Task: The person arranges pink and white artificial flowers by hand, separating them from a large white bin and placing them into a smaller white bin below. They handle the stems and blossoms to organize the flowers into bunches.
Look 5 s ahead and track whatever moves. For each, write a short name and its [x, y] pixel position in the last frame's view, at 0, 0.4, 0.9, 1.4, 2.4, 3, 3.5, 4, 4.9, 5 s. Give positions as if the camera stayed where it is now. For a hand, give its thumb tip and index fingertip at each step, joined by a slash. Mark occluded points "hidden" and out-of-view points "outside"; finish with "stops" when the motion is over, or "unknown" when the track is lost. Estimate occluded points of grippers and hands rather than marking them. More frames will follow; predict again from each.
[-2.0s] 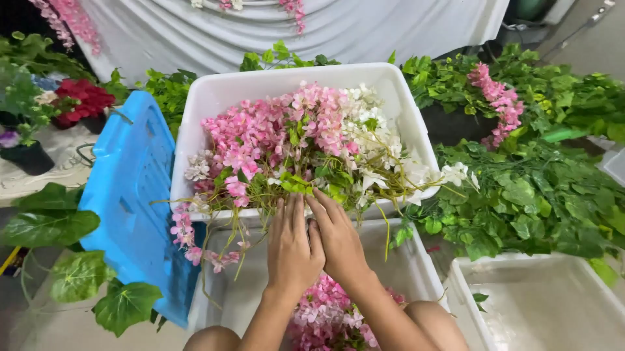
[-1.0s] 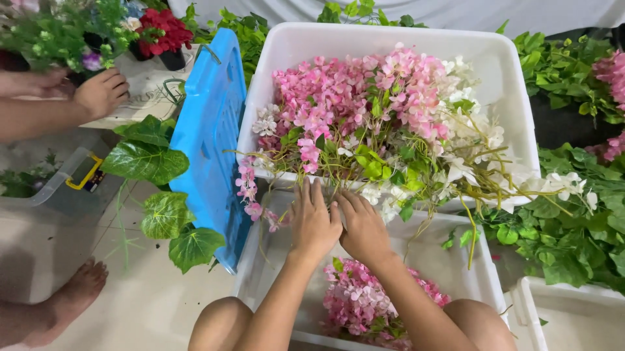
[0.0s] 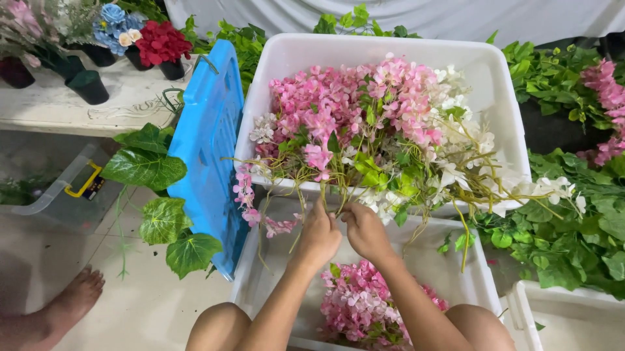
pink artificial flower spray with green stems: [319, 152] [326, 156] [331, 161] [323, 176] [330, 189] [324, 194] [334, 201] [328, 217] [342, 217] [339, 218]
left hand: [331, 216]/[320, 200] [337, 222]/[333, 211] [343, 240]/[348, 235] [335, 203]/[337, 210] [345, 245]/[352, 250] [349, 243]/[364, 255] [336, 214]/[328, 219] [341, 234]/[335, 224] [351, 248]/[348, 235] [344, 243]/[336, 226]
right hand: [351, 216]/[342, 211] [340, 212]/[342, 211] [347, 216]/[346, 213] [326, 273]/[332, 274] [366, 194]/[361, 200] [351, 221]/[342, 220] [356, 247]/[351, 241] [337, 293]/[346, 291] [368, 219]/[367, 207] [369, 216]/[371, 201]

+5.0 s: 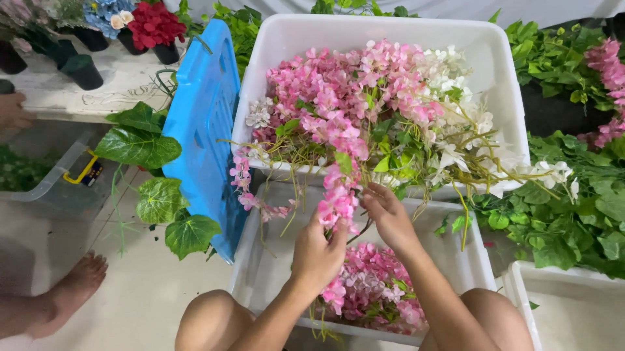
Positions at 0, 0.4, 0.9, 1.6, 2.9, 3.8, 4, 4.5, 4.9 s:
pink artificial flower spray with green stems: [338, 203] [360, 217] [367, 243] [348, 249] [298, 203] [336, 229] [330, 243] [319, 263] [347, 253]
left hand: [343, 225]/[335, 208] [370, 271]/[370, 249] [394, 303]/[402, 276] [339, 217]/[340, 210] [270, 202]/[269, 195] [325, 259]/[317, 241] [344, 252]/[331, 235] [365, 258]/[359, 246] [350, 221]/[357, 224]
right hand: [368, 198]/[370, 185] [377, 196]/[373, 189] [362, 217]/[355, 220] [364, 248]/[357, 242] [334, 266]/[333, 246] [386, 248]/[387, 242] [383, 261]/[379, 259] [372, 238]/[371, 211] [372, 218]/[365, 208]

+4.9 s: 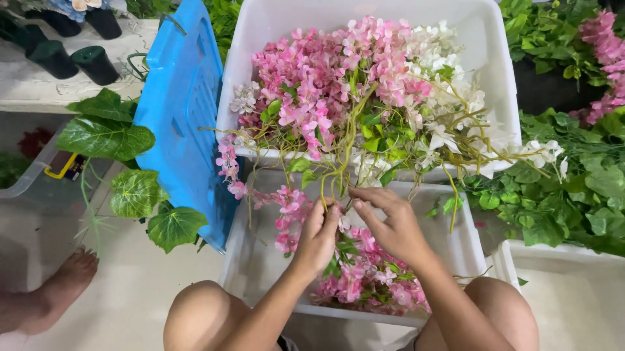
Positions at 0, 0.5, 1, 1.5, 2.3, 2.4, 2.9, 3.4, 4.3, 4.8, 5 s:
pink artificial flower spray with green stems: [332, 239] [344, 241] [335, 238] [326, 238] [324, 240] [328, 238] [333, 239] [336, 241] [342, 243] [345, 239] [346, 239]
left hand: [334, 206]/[342, 208] [353, 212]/[355, 213] [339, 203]/[331, 203] [325, 197]/[318, 211] [328, 192]/[331, 198] [318, 187]/[336, 191] [340, 203]/[343, 191] [334, 206]/[320, 198] [338, 198]/[341, 188] [340, 204]/[341, 189] [341, 207]/[343, 198]
right hand: [356, 202]/[349, 192] [356, 201]/[348, 207] [344, 216]/[342, 201] [347, 208]/[337, 211] [357, 192]/[348, 191] [360, 192]/[351, 191] [345, 207]/[346, 195] [344, 212]/[343, 204] [353, 201]/[347, 188] [357, 201]/[345, 190] [362, 201]/[348, 191]

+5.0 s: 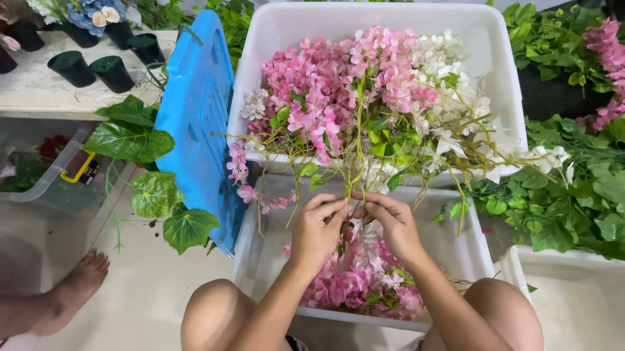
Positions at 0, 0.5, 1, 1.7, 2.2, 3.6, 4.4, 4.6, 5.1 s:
left hand: [348, 210]/[351, 201] [353, 211]/[332, 219] [351, 203]/[348, 213] [350, 196]/[345, 196] [354, 200]/[353, 189] [351, 203]/[351, 202] [353, 205]/[348, 202] [355, 212]/[350, 206] [354, 205]/[357, 202]
right hand: [369, 205]/[355, 194] [363, 211]/[350, 208] [356, 215]/[352, 197] [363, 220]/[358, 214] [359, 210]/[349, 201] [356, 216]/[364, 210] [358, 220]/[358, 211] [358, 226]/[360, 215] [359, 225]/[366, 209]

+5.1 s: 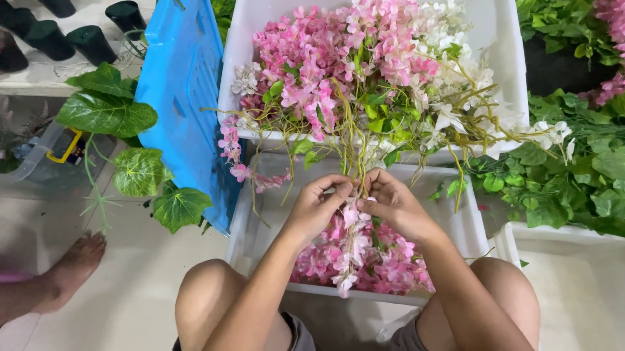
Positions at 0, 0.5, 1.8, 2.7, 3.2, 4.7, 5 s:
pink artificial flower spray with green stems: [352, 224] [354, 216] [364, 227] [354, 233] stops
left hand: [349, 185]/[352, 182] [335, 181]/[327, 183] [346, 188]/[352, 190] [348, 190]/[348, 191] [355, 200]/[355, 189] [347, 192]/[345, 188] [343, 196]/[344, 189]
right hand: [354, 206]/[362, 189] [365, 186]/[370, 184] [364, 195]/[355, 187] [354, 208]/[354, 199] [354, 202]/[352, 201] [345, 204]/[343, 201] [341, 211]/[339, 203]

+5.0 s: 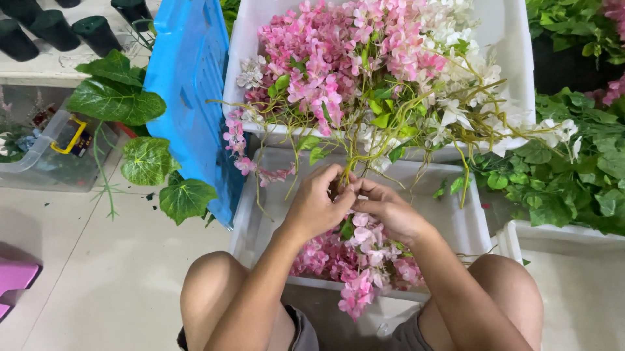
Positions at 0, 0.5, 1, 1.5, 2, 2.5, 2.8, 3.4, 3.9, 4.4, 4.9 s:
pink artificial flower spray with green stems: [359, 226] [353, 226] [352, 224] [340, 221] [347, 219] [349, 225] [348, 225] [350, 220] [364, 220] [360, 213] [364, 212]
left hand: [350, 189]/[351, 182] [349, 191]/[356, 173] [354, 190]/[352, 177] [343, 184]/[342, 173] [345, 175]/[339, 173] [361, 189]/[355, 183] [361, 190]/[355, 184] [357, 185]/[352, 181] [355, 187]/[352, 190] [355, 190]/[361, 176] [363, 190]/[366, 184]
right hand: [347, 205]/[346, 196] [359, 194]/[352, 194] [359, 185]/[359, 187] [362, 187]/[359, 190] [356, 191]/[354, 191] [364, 189]/[358, 187] [354, 201]/[359, 186] [357, 191]/[362, 186] [368, 183]/[367, 171] [369, 178]/[374, 170] [373, 178]/[381, 168]

